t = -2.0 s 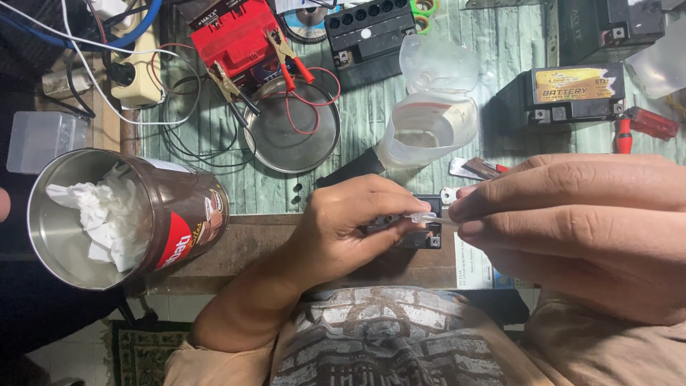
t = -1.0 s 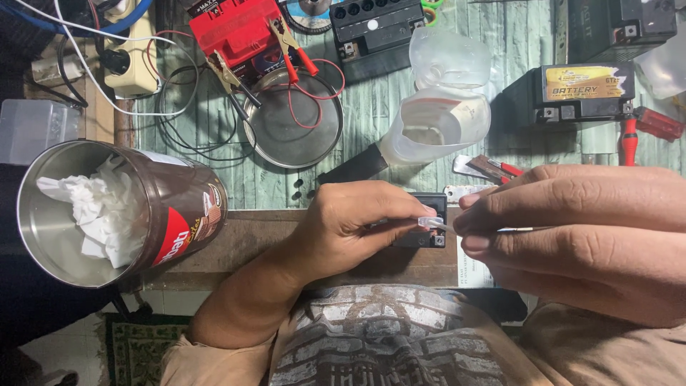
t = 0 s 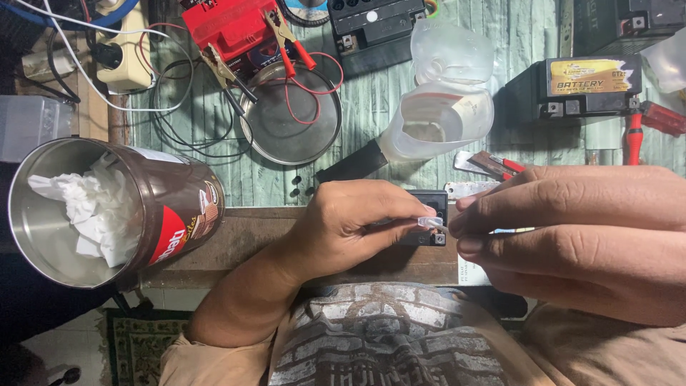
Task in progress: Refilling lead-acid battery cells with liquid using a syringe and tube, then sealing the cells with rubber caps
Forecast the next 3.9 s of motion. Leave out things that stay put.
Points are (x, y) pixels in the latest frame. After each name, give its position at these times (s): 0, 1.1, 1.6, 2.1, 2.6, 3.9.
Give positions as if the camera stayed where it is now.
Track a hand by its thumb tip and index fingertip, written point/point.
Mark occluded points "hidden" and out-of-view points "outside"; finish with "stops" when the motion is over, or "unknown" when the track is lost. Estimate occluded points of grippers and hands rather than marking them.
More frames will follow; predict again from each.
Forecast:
right hand: (496, 279)/(473, 248) (481, 273)/(458, 248) (480, 274)/(454, 248) (480, 268)/(448, 246) (475, 253)/(441, 242) (421, 228)/(454, 198)

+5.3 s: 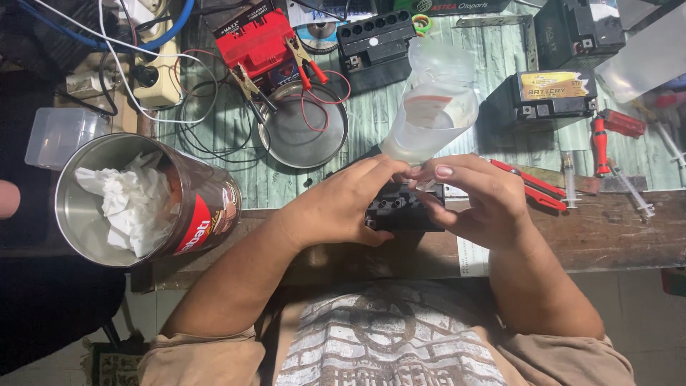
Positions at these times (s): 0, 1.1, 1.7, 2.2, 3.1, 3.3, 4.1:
small clear plastic syringe: (420, 181) (403, 179) (405, 181) (405, 182) (402, 183) (402, 183) (536, 122)
left hand: (388, 239)/(411, 173) (388, 188)/(394, 179) (392, 192)/(397, 176) (391, 190)/(397, 175) (392, 192)/(397, 177) (391, 190)/(397, 175) (352, 158)/(364, 140)
right hand: (420, 197)/(432, 166) (402, 186)/(416, 154) (403, 187)/(419, 158) (403, 185)/(411, 164) (402, 190)/(401, 180) (401, 187)/(400, 179) (525, 134)/(593, 98)

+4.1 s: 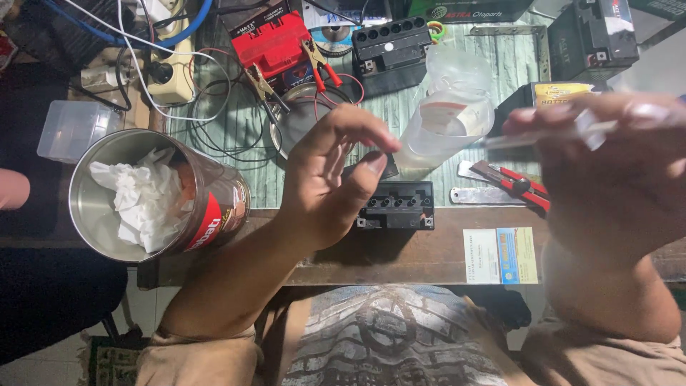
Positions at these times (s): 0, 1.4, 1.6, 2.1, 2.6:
left hand: (372, 163)/(384, 146) (482, 91)/(479, 51) (481, 98)/(482, 49) (474, 88)/(475, 61) (475, 89)/(463, 72)
right hand: (544, 145)/(618, 112) (480, 73)/(487, 69) (480, 75)/(484, 75) (475, 79)/(481, 81) (472, 74)/(485, 78)

